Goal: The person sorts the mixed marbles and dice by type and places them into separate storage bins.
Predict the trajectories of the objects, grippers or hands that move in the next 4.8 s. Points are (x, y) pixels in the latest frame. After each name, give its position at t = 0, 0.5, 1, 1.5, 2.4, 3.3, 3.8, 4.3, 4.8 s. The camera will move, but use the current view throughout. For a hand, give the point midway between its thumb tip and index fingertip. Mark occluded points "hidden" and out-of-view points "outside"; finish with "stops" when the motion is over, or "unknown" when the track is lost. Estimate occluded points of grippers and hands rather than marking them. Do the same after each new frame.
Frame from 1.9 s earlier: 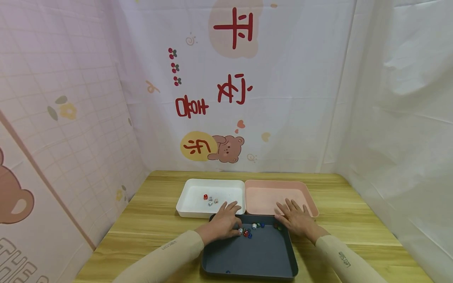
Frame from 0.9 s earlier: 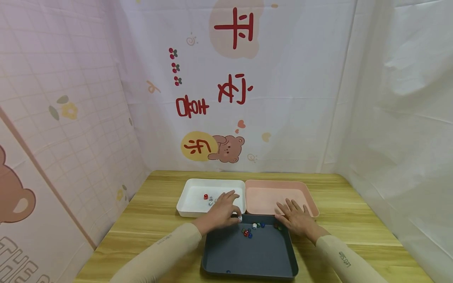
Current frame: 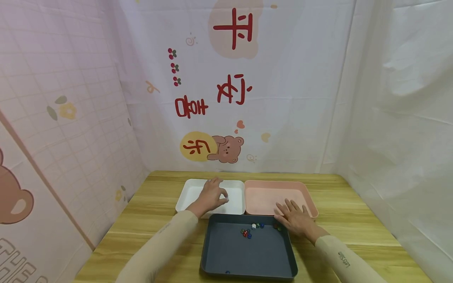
white die: (227, 199) (218, 191) (213, 193) (213, 197) stops
left hand: (227, 201) (218, 193) (214, 193) (212, 189) (197, 200) (190, 203) stops

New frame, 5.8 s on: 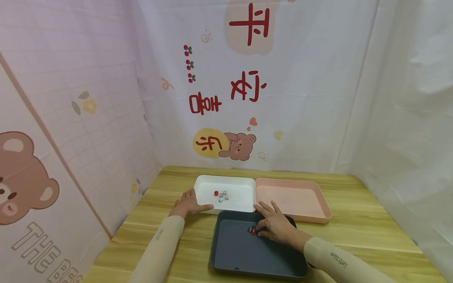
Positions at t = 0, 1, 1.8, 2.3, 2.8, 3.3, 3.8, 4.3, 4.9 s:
blue marble: (258, 233) (278, 182) (282, 194) (260, 190) stops
right hand: (259, 236) (278, 184) (284, 196) (285, 191) (285, 192) (277, 192) (266, 204) (260, 227) (258, 236)

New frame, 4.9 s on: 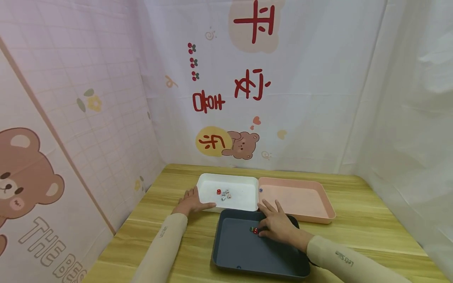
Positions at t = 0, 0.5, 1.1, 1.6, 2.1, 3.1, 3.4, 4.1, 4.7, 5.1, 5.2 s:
blue-gray glass marble: (259, 232) (260, 225) (275, 198) (292, 190) (306, 191) stops
right hand: (260, 235) (262, 226) (276, 199) (293, 191) (308, 192) (308, 192) (307, 192) (299, 190) (280, 190) (267, 198) (266, 200)

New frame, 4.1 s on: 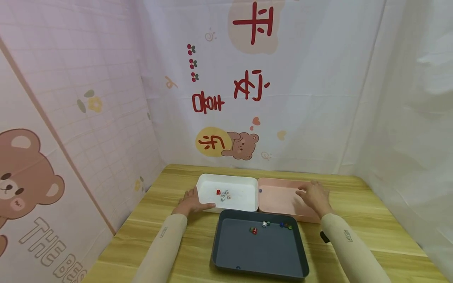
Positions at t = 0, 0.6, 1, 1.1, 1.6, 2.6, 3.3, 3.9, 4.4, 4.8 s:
yellow-green glass marble: (251, 230) (251, 230) (251, 230) (251, 230) (251, 230) (247, 228) (261, 198) (284, 193) (299, 195) (300, 195)
right hand: (299, 191) (279, 191) (266, 199) (265, 200) (252, 219) (248, 227) (261, 201) (285, 193) (300, 195) (301, 196)

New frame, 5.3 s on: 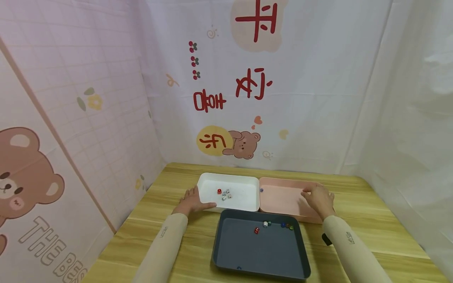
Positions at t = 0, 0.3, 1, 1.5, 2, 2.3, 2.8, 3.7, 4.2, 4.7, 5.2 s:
dark blue marble: (283, 225) (283, 225) (283, 225) (283, 225) (283, 225) (283, 225) (284, 226) (278, 212) (287, 199) (296, 194) (266, 196)
right hand: (304, 194) (302, 195) (290, 195) (280, 209) (283, 221) (284, 226) (286, 229) (278, 214) (286, 201) (293, 196) (295, 195)

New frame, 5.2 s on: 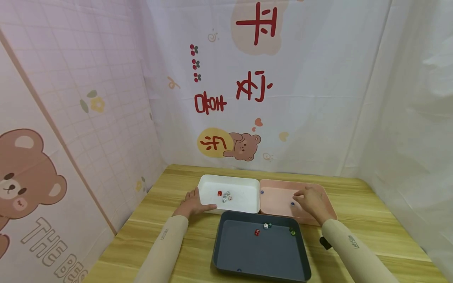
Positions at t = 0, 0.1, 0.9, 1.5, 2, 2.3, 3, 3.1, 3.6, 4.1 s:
right hand: (295, 198) (295, 198) (295, 200) (295, 200) (285, 206) (286, 222) (293, 235) (293, 235) (292, 233) (295, 232)

